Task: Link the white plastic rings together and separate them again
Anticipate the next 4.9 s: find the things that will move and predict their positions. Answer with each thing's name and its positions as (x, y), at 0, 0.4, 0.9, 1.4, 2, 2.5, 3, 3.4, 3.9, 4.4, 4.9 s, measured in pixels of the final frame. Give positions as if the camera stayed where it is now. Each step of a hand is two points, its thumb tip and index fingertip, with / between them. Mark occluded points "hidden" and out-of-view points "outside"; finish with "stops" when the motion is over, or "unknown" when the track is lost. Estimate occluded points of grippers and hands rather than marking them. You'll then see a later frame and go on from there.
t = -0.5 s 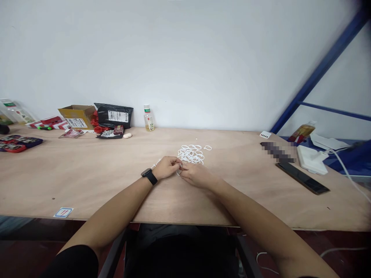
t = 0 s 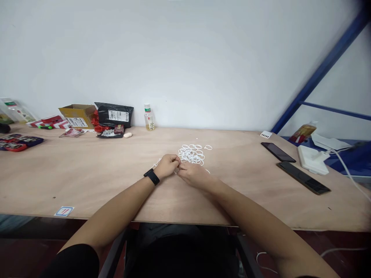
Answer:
white plastic ring: (177, 169) (171, 171) (162, 166) (157, 159) (157, 159) (157, 159) hidden hidden hidden hidden hidden
white plastic ring: hidden (191, 166) (193, 166) (190, 168) (184, 167) (181, 168) (172, 162) hidden hidden hidden hidden
white plastic ring: hidden hidden hidden hidden hidden hidden (198, 161) (193, 169) (184, 169) (179, 164) (169, 165)
left hand: (177, 163)/(180, 165) (172, 161)/(171, 166) (163, 159)/(166, 158) (180, 162)/(183, 161) (181, 164)/(185, 164) (179, 164)/(183, 166) (170, 157)/(174, 161) (175, 160)/(179, 160) (179, 163)/(186, 163) (176, 160)/(182, 162) (167, 160)/(170, 159)
right hand: (181, 173)/(181, 177) (189, 162)/(186, 161) (195, 163)/(192, 163) (191, 163)/(188, 164) (186, 165)/(182, 165) (185, 167)/(183, 168) (202, 165)/(199, 165) (195, 165)/(194, 166) (186, 164)/(186, 167) (182, 166)/(181, 161) (198, 160)/(193, 155)

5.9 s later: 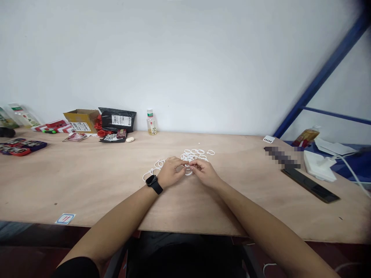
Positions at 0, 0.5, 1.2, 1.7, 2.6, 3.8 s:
white plastic ring: (188, 171) (188, 169) (176, 171) hidden hidden hidden
white plastic ring: hidden hidden hidden (205, 166) (188, 175) hidden
left hand: (186, 167)/(190, 164) (185, 167)/(189, 165) (175, 164)/(181, 168) (175, 166)/(176, 170) (185, 170)/(193, 169) (182, 171)/(186, 172)
right hand: (191, 166)/(188, 166) (190, 168)/(187, 168) (194, 164)/(193, 164) (205, 165)/(204, 165) (190, 169)/(188, 171) (199, 170)/(192, 165)

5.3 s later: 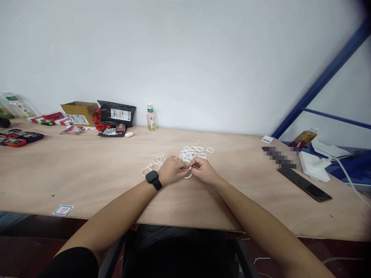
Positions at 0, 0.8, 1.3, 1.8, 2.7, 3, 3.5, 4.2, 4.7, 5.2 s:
white plastic ring: (188, 173) (182, 172) (179, 182) stops
white plastic ring: hidden hidden (190, 163) (187, 166) (192, 170) (194, 181) stops
white plastic ring: hidden hidden hidden hidden hidden hidden (190, 160) (187, 165) (189, 170) (193, 169)
left hand: (190, 170)/(188, 171) (182, 168)/(182, 168) (185, 170)/(183, 172) (184, 164)/(185, 166) (190, 169)/(189, 168) (182, 168)/(182, 164) (183, 167)/(181, 158) (184, 162)/(183, 166) (190, 169)/(188, 170) (185, 163)/(183, 162)
right hand: (191, 169)/(190, 168) (199, 163)/(192, 158) (192, 166)/(189, 165) (189, 166)/(185, 160) (197, 165)/(189, 165) (194, 165)/(187, 165) (193, 162)/(191, 163) (190, 163)/(186, 156) (192, 166)/(187, 166) (194, 165)/(188, 165)

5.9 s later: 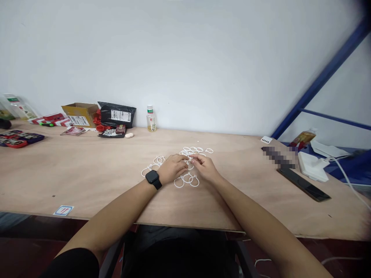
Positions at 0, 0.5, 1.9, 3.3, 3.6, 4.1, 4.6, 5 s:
white plastic ring: (190, 164) (191, 167) (186, 172) hidden hidden hidden hidden hidden
white plastic ring: hidden hidden (189, 164) (188, 169) (189, 169) (186, 171) hidden hidden
white plastic ring: hidden hidden hidden hidden hidden (202, 157) (198, 164) (190, 166)
right hand: (192, 160)/(189, 156) (195, 164)/(191, 163) (189, 164)/(186, 164) (192, 169)/(191, 171) (192, 166)/(190, 169) (204, 159)/(201, 155) (197, 159)/(195, 155) (188, 165)/(187, 161)

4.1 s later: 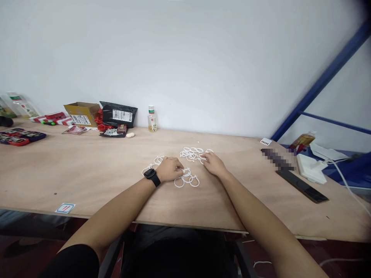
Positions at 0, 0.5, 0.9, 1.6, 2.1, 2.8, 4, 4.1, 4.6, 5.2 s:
white plastic ring: (202, 158) (198, 164) (190, 166) (190, 168) (190, 170) hidden hidden hidden hidden hidden
white plastic ring: hidden hidden hidden hidden hidden (197, 165) (186, 169) stops
left hand: (181, 170)/(183, 170) (185, 167)/(187, 164) (189, 165)/(187, 166) (190, 168)/(187, 170) (190, 169)/(186, 172) (187, 167)/(184, 169) (183, 166)/(186, 168) (183, 166)/(186, 168) (182, 168)/(185, 169) (180, 167)/(183, 169)
right hand: (204, 159)/(201, 156) (197, 160)/(195, 156) (188, 165)/(187, 161) (191, 166)/(187, 164) (193, 167)/(190, 166) (198, 159)/(194, 157) (188, 168)/(186, 168) (188, 168)/(186, 169) (187, 169)/(185, 169) (195, 162)/(190, 157)

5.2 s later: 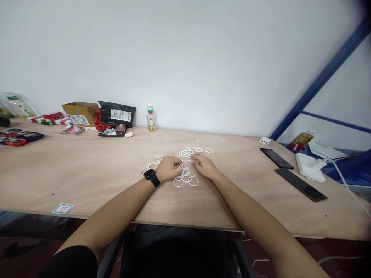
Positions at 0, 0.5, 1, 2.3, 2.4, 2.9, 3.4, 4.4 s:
white plastic ring: hidden hidden hidden hidden hidden (192, 158) (184, 159) (179, 165)
left hand: (179, 167)/(182, 168) (182, 168)/(185, 166) (183, 167)/(186, 164) (187, 165)/(183, 170) (186, 164)/(182, 169) (186, 168)/(182, 170) (182, 158)/(184, 153) (175, 161)/(180, 162)
right hand: (194, 162)/(190, 157) (193, 164)/(191, 163) (193, 164)/(192, 166) (193, 162)/(186, 157) (194, 161)/(189, 151) (194, 161)/(193, 161) (189, 164)/(183, 163) (193, 160)/(190, 151)

